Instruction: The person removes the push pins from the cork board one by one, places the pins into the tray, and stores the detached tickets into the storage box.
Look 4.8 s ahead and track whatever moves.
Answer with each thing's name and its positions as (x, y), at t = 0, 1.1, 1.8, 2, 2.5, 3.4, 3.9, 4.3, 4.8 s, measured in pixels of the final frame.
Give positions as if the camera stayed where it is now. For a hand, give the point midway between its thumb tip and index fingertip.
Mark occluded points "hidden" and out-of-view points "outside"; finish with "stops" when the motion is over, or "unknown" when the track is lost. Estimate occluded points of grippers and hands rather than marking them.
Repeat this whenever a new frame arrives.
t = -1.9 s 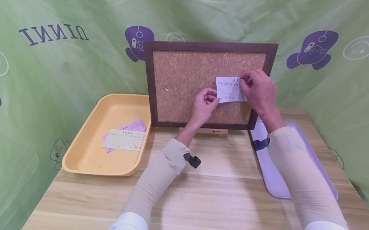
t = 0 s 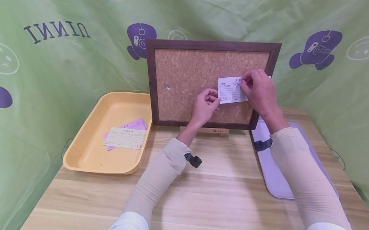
white paper ticket: (241, 90) (241, 90) (241, 92) (240, 93) (234, 97) (200, 104) (177, 102) (160, 105) (143, 103)
left hand: (220, 96) (220, 98) (219, 99) (217, 100) (207, 105) (174, 112) (151, 111) (133, 112) (117, 111)
right hand: (246, 79) (246, 80) (247, 86) (248, 87) (251, 94) (261, 114) (272, 121) (279, 129) (283, 135)

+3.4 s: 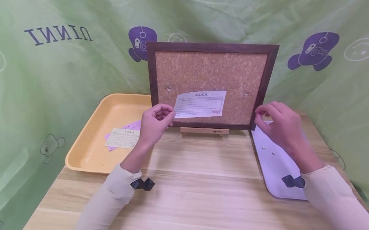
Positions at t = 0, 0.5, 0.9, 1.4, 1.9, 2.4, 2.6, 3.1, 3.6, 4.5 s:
white paper ticket: (200, 104) (178, 103) (160, 106) (144, 104) (134, 107) (129, 114) (127, 115) (127, 122) (129, 128) (131, 131)
left hand: (174, 112) (151, 112) (134, 113) (118, 112) (108, 114) (104, 119) (102, 120) (104, 125) (107, 130) (110, 137)
right hand: (260, 114) (271, 121) (278, 129) (282, 135) (286, 137) (285, 142) (284, 145) (282, 148) (280, 151) (278, 155)

